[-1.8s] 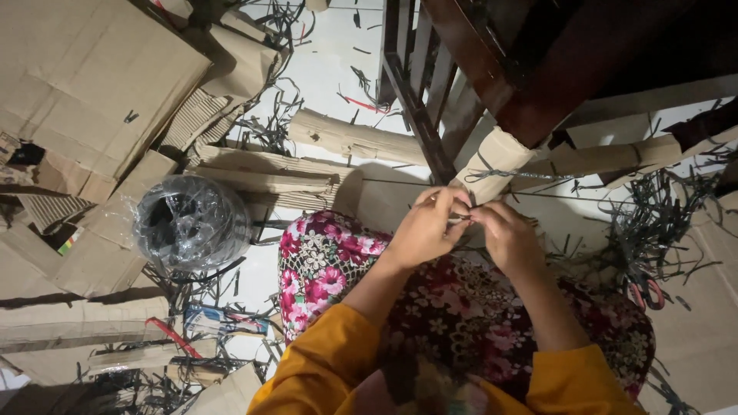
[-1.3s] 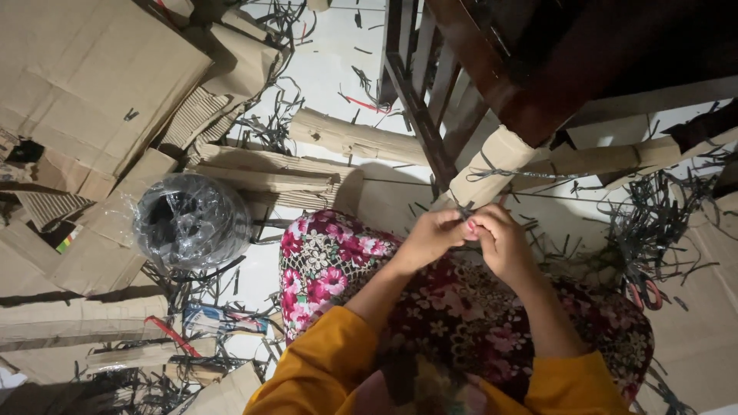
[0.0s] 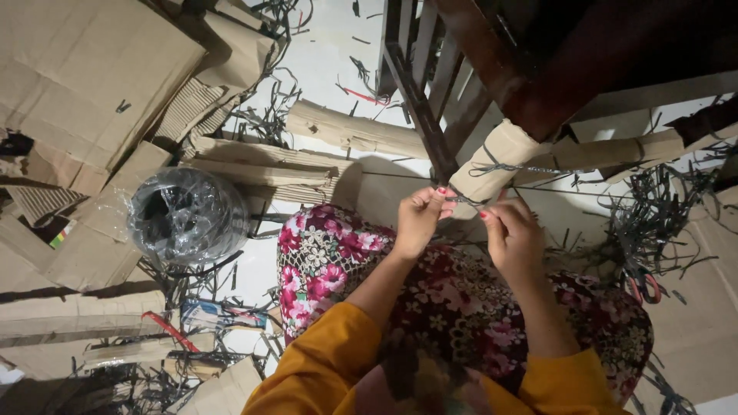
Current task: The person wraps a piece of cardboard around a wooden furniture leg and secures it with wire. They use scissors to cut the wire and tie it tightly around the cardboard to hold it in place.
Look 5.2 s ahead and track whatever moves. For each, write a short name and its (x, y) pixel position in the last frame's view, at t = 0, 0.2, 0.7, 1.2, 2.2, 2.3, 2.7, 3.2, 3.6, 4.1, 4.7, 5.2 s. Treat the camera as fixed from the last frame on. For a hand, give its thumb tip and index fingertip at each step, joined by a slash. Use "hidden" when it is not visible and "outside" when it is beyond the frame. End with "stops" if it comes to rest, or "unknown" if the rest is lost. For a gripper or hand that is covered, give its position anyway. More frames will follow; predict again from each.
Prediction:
black tie string: (465, 201) (453, 213) (457, 199) (467, 199) (458, 193) (457, 195) (465, 196) (474, 198) (481, 210) (480, 208) (472, 203) (471, 206)
left hand: (442, 186)/(453, 194) (445, 189)/(456, 201) (433, 188)/(445, 206) (451, 203)/(451, 201) (435, 190)/(436, 190) (442, 199)/(428, 192) (469, 205)/(462, 204) (470, 202)/(472, 206) (472, 201)/(474, 204) (473, 206)/(474, 203) (467, 215)/(462, 192) (470, 205)/(470, 201)
right hand: (485, 211)/(488, 215) (460, 233)/(457, 238) (499, 198)/(494, 200) (505, 208)/(503, 217) (494, 189)/(494, 194) (492, 187)/(492, 194) (486, 191)/(489, 197) (487, 196)/(495, 201) (480, 230)/(484, 243) (477, 215)/(490, 197) (477, 200)/(479, 199) (480, 214)/(477, 200)

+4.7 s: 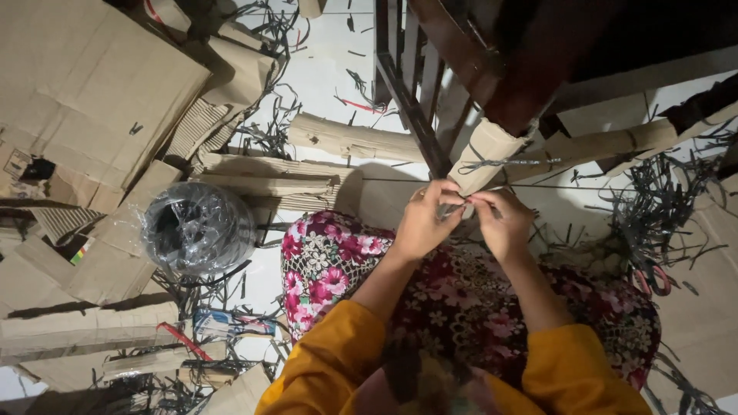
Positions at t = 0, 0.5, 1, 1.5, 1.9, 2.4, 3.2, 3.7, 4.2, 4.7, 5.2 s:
black tie string: (467, 199) (467, 202) (466, 204) (465, 202) (464, 199) (460, 200) (462, 203) (460, 196) (461, 195) (455, 205) (450, 205)
left hand: (462, 211)/(456, 188) (465, 201)/(465, 197) (466, 199)/(462, 195) (461, 200)/(460, 195) (460, 199)/(459, 194) (455, 202)/(454, 194) (465, 212)/(452, 193) (432, 193)/(419, 196) (436, 204)/(415, 209) (463, 215)/(460, 208) (450, 215)/(449, 212)
right hand: (473, 196)/(474, 195) (477, 210)/(473, 197) (470, 213)/(469, 212) (467, 201)/(480, 199) (473, 205)/(466, 199) (469, 202)/(462, 197) (471, 210)/(467, 211) (491, 199)/(491, 202) (490, 190)/(493, 190) (449, 234)/(452, 233) (464, 243)/(465, 244)

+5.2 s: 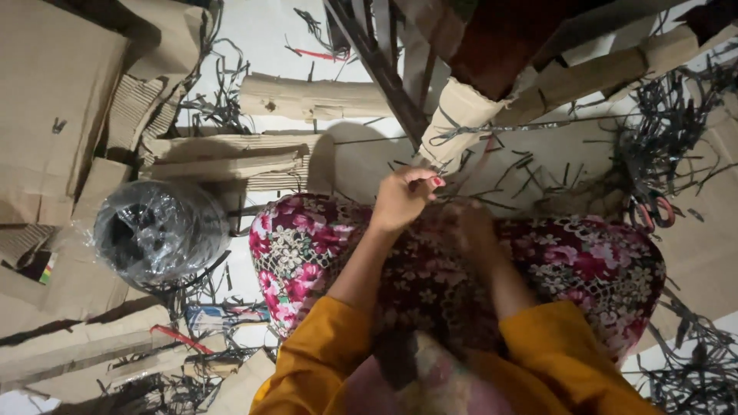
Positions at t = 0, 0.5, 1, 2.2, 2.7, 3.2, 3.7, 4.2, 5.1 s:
red-handled scissors: (643, 196) (643, 196) (643, 196) (663, 245) (532, 242) (520, 226) (517, 226) (484, 220) (505, 222)
black tie string: (434, 168) (446, 186) (487, 193) (461, 198) (430, 171) (430, 165) stops
black tie string with loop knot: (459, 130) (459, 130) (459, 130) (459, 130) (459, 130) (459, 130) (459, 130) (459, 130) (485, 131)
left hand: (435, 181)/(433, 177) (440, 186)/(436, 184) (483, 215)/(476, 210) (477, 236)/(487, 218) (426, 172)/(424, 168) (437, 179)/(434, 173) (443, 174)/(430, 192) (415, 200)/(423, 211) (511, 133)/(507, 115)
right hand: (454, 201)/(456, 201) (587, 211)/(593, 204) (629, 211)/(618, 211) (677, 287)/(682, 263) (530, 271)/(582, 258) (569, 210)/(531, 260) (525, 274)/(524, 261) (505, 251)/(486, 238) (515, 235)/(516, 263)

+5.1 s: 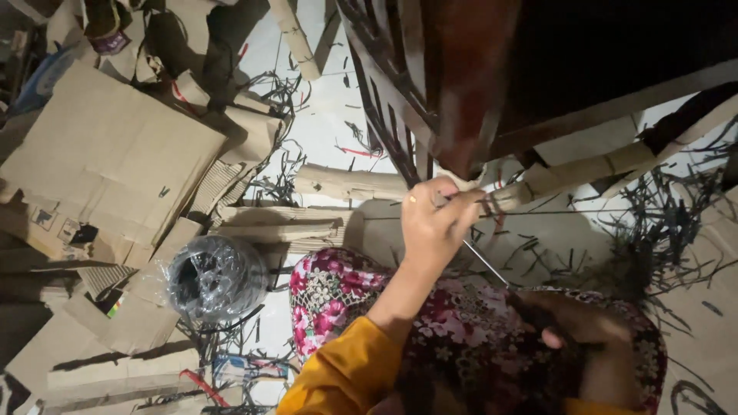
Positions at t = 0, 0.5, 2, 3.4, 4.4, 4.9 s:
red-handled scissors: (507, 286) (478, 268) (543, 237) (538, 243) stops
black tie string with loop knot: (467, 197) (441, 210) (451, 202) stops
red tie string: (498, 184) (498, 184) (498, 184) (498, 184) (486, 273) (503, 230)
left hand: (483, 198)/(477, 185) (431, 225)/(432, 221) (481, 367)/(470, 370) (477, 369)/(470, 370) (488, 277)/(490, 256) (468, 299)/(460, 270)
right hand: (515, 297)/(518, 325) (506, 280)/(489, 299) (542, 261)/(555, 269) (515, 267)/(516, 264) (517, 282)/(510, 279) (540, 257)/(532, 248)

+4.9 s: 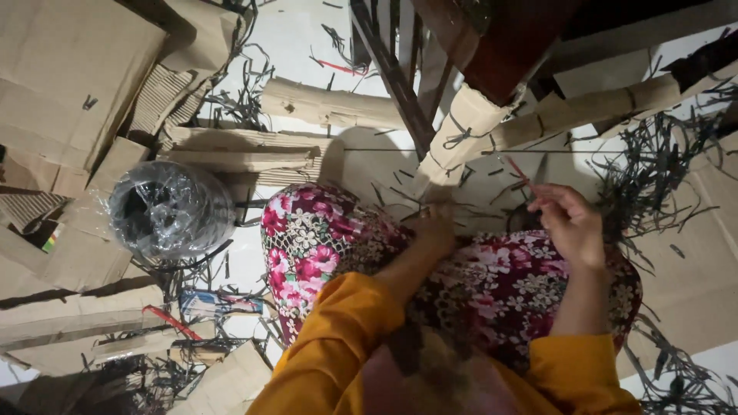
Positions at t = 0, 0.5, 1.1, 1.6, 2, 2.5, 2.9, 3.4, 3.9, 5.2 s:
red tie string: (521, 175) (510, 190) (489, 178) (474, 181) (480, 173) (488, 173) hidden hidden hidden hidden
left hand: (449, 240)/(444, 211) (454, 252)/(451, 250) (452, 243)/(446, 237) (418, 229)/(410, 241) (422, 229)/(417, 235) (431, 236)/(426, 233) (402, 202)/(396, 203) (393, 193)/(392, 194) (401, 198)/(398, 200) (420, 164)/(419, 148)
right hand: (540, 203)/(533, 193) (536, 203)/(532, 200) (499, 180)/(499, 183) (474, 179)/(481, 186) (484, 173)/(494, 181) (492, 171)/(499, 175) (487, 174)/(488, 175) (497, 177)/(510, 186) (497, 177)/(509, 161) (515, 190)/(520, 191)

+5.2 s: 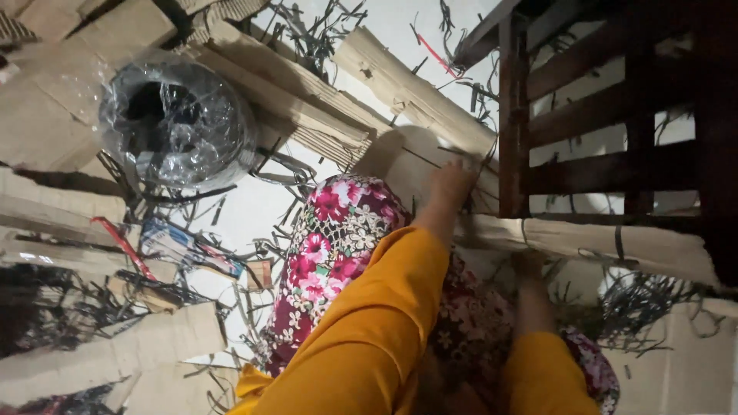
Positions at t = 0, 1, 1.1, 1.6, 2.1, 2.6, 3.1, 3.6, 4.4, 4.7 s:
red tie string: hidden (493, 222) (493, 223) (490, 239) (489, 247) (498, 252) (501, 248) (499, 246) (479, 236) (487, 232)
left hand: (470, 191)/(476, 174) (434, 170)/(436, 173) (434, 171)/(436, 173) (466, 244)/(471, 241) (491, 253)/(481, 238) (500, 259)/(492, 250) (503, 259)/(492, 250) (499, 234)/(483, 236) (460, 230)/(454, 231) (454, 221)/(448, 220)
right hand: (522, 246)/(524, 249) (519, 235)/(514, 231) (517, 233)/(516, 231) (508, 252)/(507, 247) (501, 275)/(492, 277) (497, 252)/(508, 254) (502, 255)/(507, 247) (510, 264)/(502, 257) (484, 256)/(488, 249) (516, 241)/(515, 242)

